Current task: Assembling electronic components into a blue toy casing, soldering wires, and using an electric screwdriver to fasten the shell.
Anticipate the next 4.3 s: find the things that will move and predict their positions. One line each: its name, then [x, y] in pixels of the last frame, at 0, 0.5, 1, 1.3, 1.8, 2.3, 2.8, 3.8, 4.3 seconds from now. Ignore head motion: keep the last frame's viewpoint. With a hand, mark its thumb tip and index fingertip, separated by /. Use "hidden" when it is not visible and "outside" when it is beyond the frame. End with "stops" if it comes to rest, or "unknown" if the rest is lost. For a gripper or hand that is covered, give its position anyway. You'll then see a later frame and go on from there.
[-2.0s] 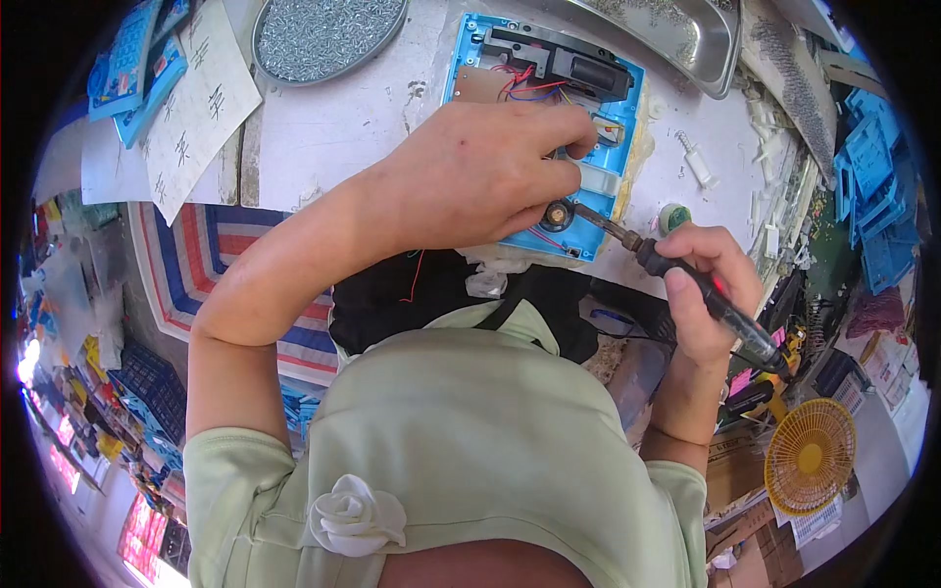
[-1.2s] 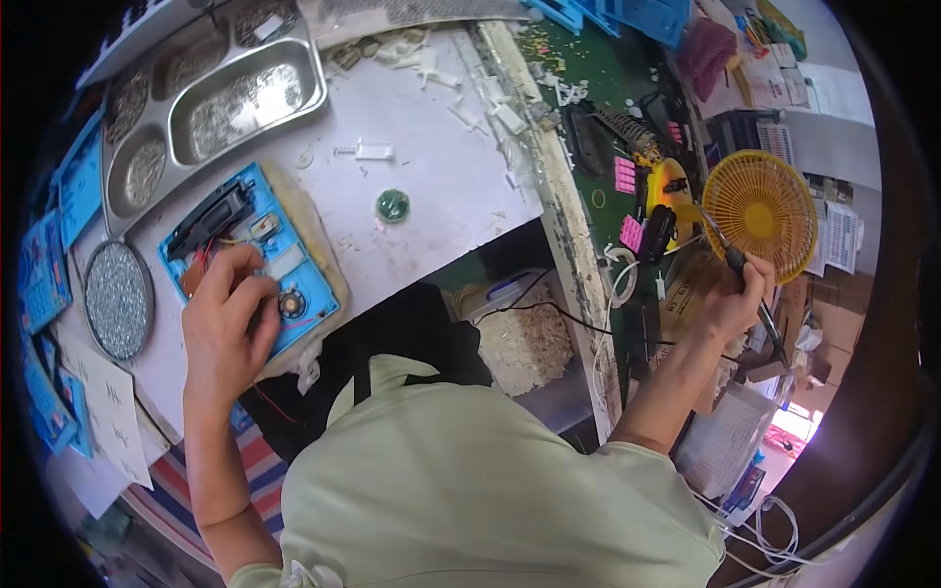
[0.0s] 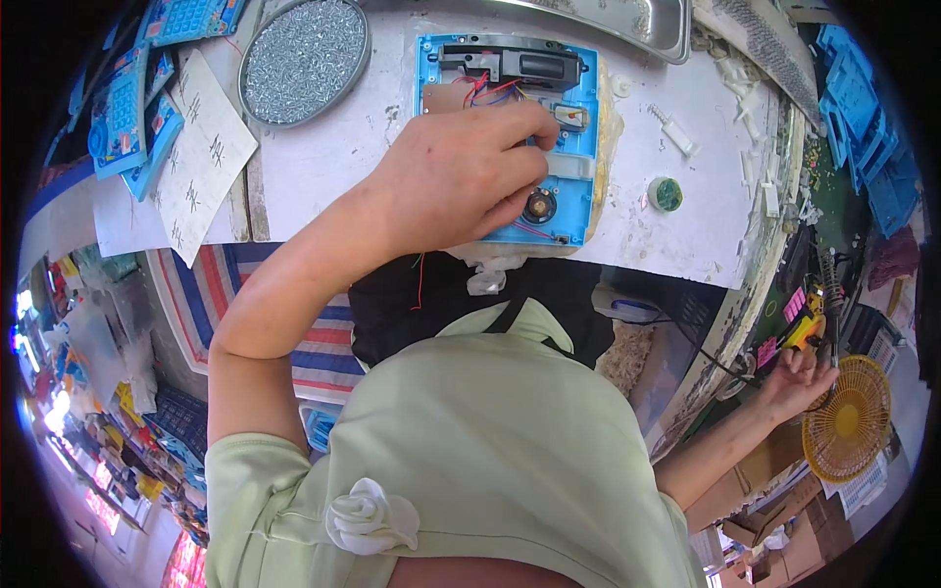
soldering iron: [832, 326] [825, 396] [654, 269] [641, 260] [633, 256] [794, 333] [827, 407] [834, 332] [834, 332]
blue toy casing with circuit board: [507, 140] [508, 139] [513, 139] [515, 138] [514, 139] [511, 139] [489, 131] [508, 140] [513, 138]
left hand: [520, 182]/[527, 175] [524, 180]/[522, 175] [523, 183]/[527, 177] [524, 187]/[527, 176] [522, 189]/[527, 179] [521, 186]/[529, 177] [503, 181]/[523, 172] [499, 170]/[536, 148] [541, 145]/[568, 119]
right hand: [834, 368]/[826, 354] [825, 432]/[821, 419] [682, 291]/[682, 263] [666, 279]/[667, 256] [656, 276]/[660, 253] [817, 365]/[812, 336] [834, 415]/[833, 403] [583, 121]/[613, 124] [587, 123]/[612, 132]

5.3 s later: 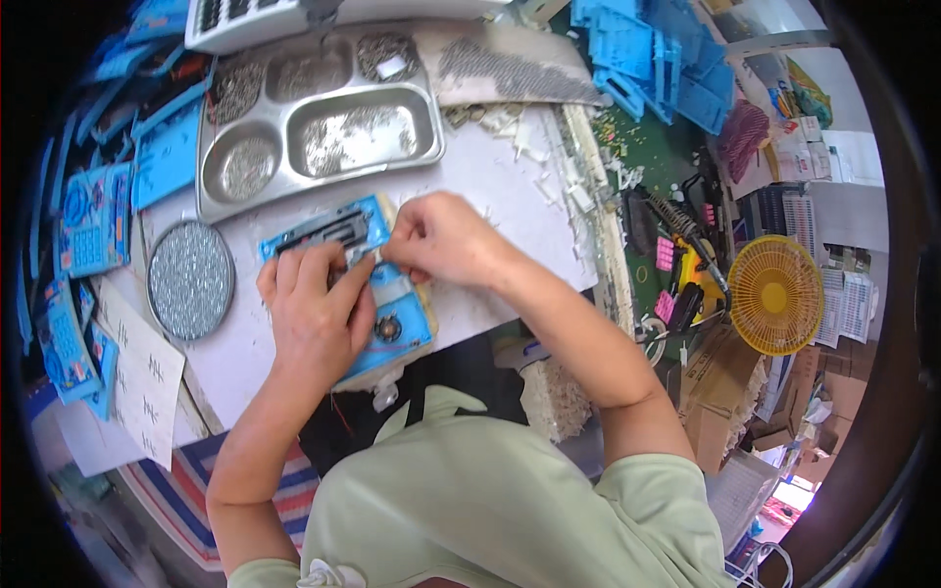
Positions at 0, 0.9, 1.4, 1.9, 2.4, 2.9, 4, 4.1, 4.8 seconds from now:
blue plastic back cover: hidden [699, 54] [700, 57] [337, 190] [354, 267] [347, 284] stops
left hand: [360, 292]/[368, 263] [359, 236]/[362, 213] [356, 241]/[359, 213] [293, 244]/[300, 212] [354, 313]/[272, 246] [345, 330]/[265, 281] [334, 385]/[292, 317] [348, 389]/[299, 324] [352, 376]/[297, 314]
right hand: [387, 253]/[404, 257] [683, 80]/[689, 71] [708, 73]/[718, 81] [443, 160]/[412, 141] [424, 284]/[420, 229] [404, 276]/[388, 246] [398, 274]/[380, 257] [356, 297]/[330, 279] [342, 321]/[306, 251]

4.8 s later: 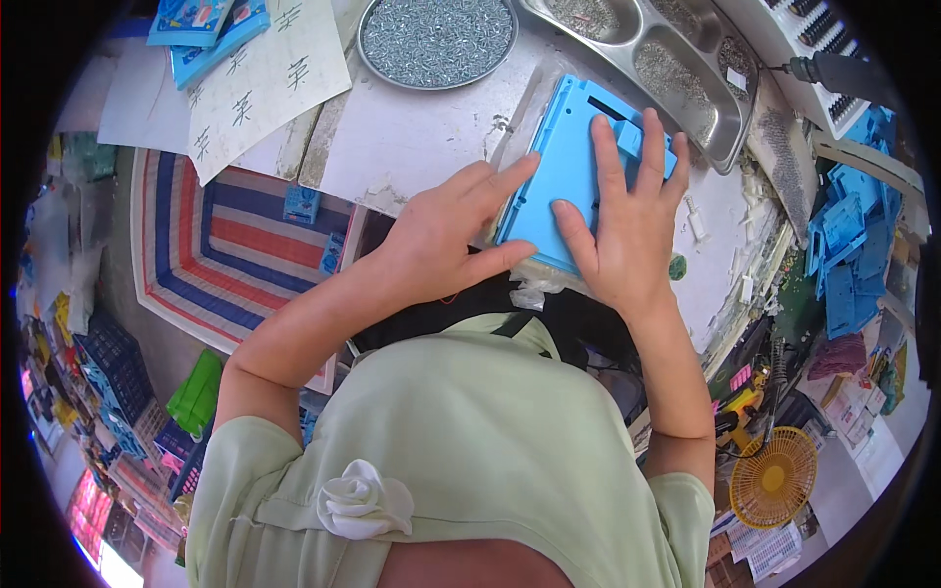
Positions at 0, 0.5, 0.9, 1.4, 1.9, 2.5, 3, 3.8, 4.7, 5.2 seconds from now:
left hand: [518, 254]/[530, 159] [521, 224]/[536, 149] [540, 166]/[549, 105] [461, 100]/[466, 68] [424, 38]/[414, 30] [448, 35]/[423, 40] [548, 92]/[520, 105] [413, 39]/[397, 32] [432, 34]/[417, 25] [526, 94]/[526, 85]
right hand: [558, 204]/[601, 126] [556, 203]/[594, 122] [550, 201]/[592, 124] [710, 205]/[722, 178] [462, 20]/[463, 18] [633, 15]/[633, 28] [666, 134]/[666, 130] [481, 24]/[486, 20] [636, 202]/[648, 198] [659, 221]/[668, 211]

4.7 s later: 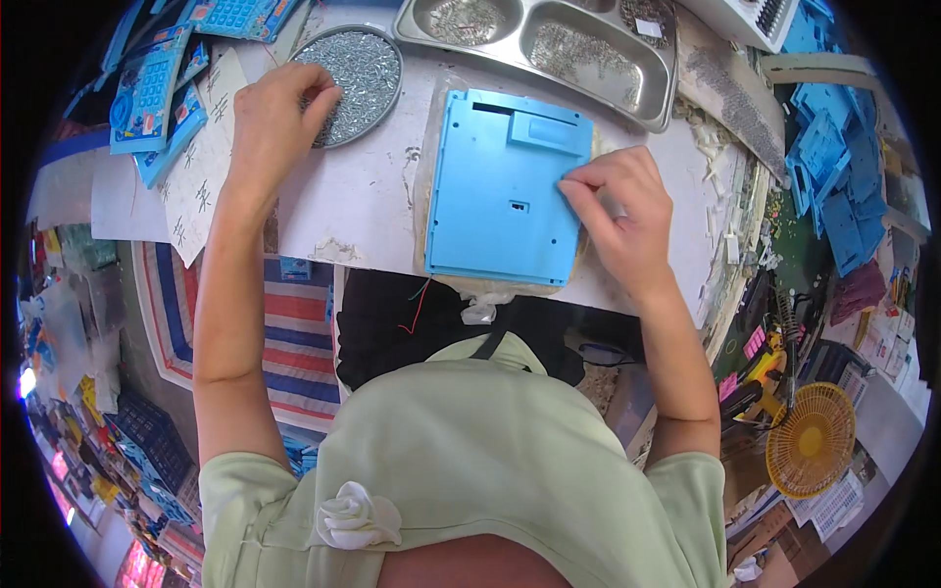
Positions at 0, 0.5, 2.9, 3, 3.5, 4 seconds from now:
gray electric screwdriver: hidden hidden outside [732, 120] [725, 327] [727, 235]
left hand: [337, 91]/[324, 86] [415, 123]/[415, 114] [346, 79]/[329, 78] [450, 168]/[417, 155] [507, 255]/[515, 241] [346, 85]/[335, 69]
right hand: [565, 190]/[575, 182] [598, 202]/[602, 189] unknown

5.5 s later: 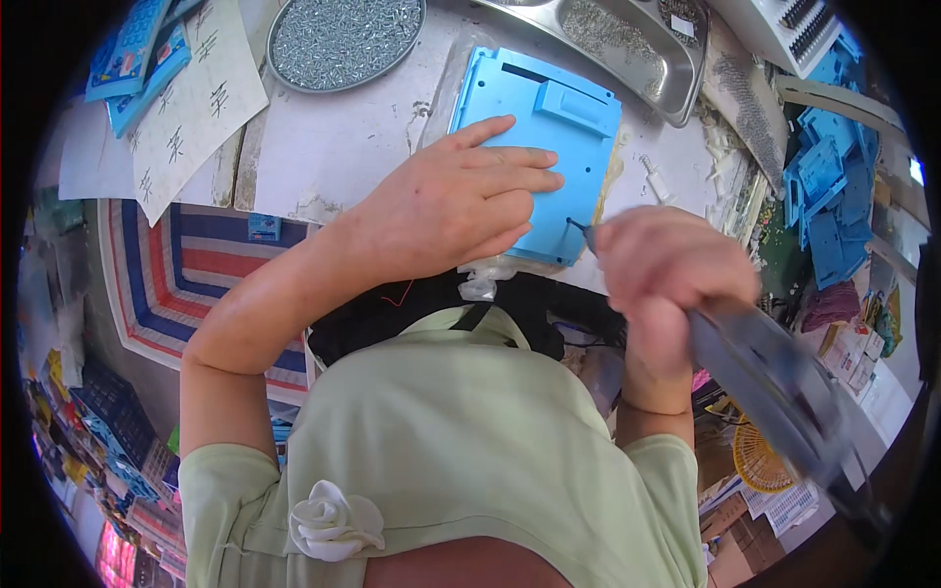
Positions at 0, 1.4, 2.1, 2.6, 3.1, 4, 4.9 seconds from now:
gray electric screwdriver: [728, 345] [777, 105] [780, 252] [754, 132] outside [709, 125] [602, 232]
left hand: [515, 218]/[497, 213] [508, 242]/[492, 234] [481, 221]/[468, 208] [436, 160]/[407, 166] [489, 201]/[469, 202] [464, 163]/[462, 149] [350, 38]/[338, 43]
right hand: [625, 322]/[666, 295] [710, 67]/[707, 75] [796, 408]/[775, 246] [797, 159]/[741, 76] outside [805, 174]/[671, 42] [419, 250]/[463, 184]

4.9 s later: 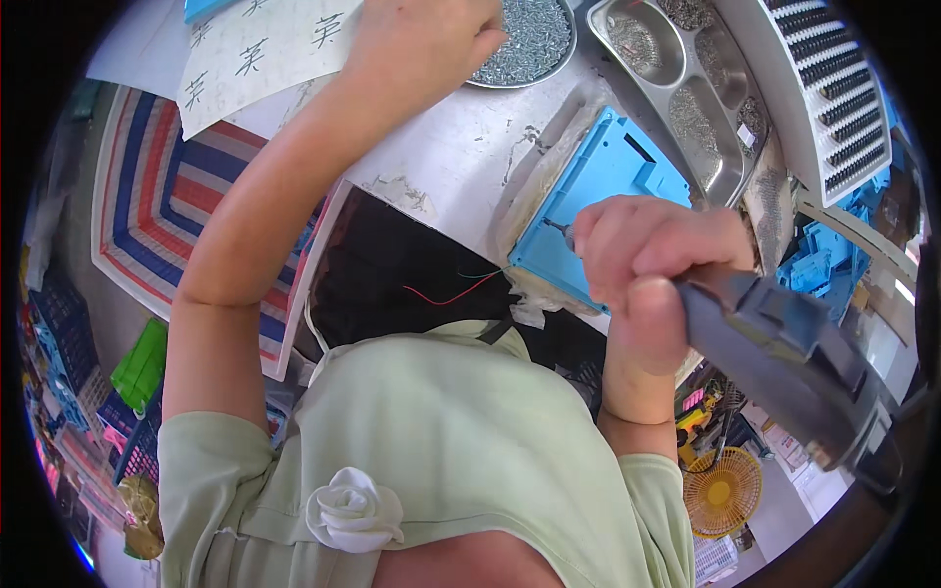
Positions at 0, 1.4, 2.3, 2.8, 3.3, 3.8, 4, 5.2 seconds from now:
blue toy casing with circuit board: [597, 210] [597, 210] [601, 214] [600, 213] [227, 219] hidden hidden hidden
blue plastic back cover: [600, 198] [600, 198] [605, 212] [603, 210] [225, 220] hidden hidden hidden
gray electric screwdriver: [743, 335] [654, 418] [799, 360] [771, 392] [836, 382] [852, 320] [859, 286] hidden
left hand: [495, 36]/[479, 33] [489, 185]/[548, 167] [592, 250]/[620, 244] [619, 202]/[652, 190] [218, 247]/[213, 253] unknown
right hand: [602, 297]/[650, 261] [551, 402]/[587, 340] [775, 292]/[769, 284] [754, 363]/[752, 334] [832, 354]/[838, 331] [834, 298]/[839, 267] [832, 275]/[854, 236] [654, 242]/[663, 212]

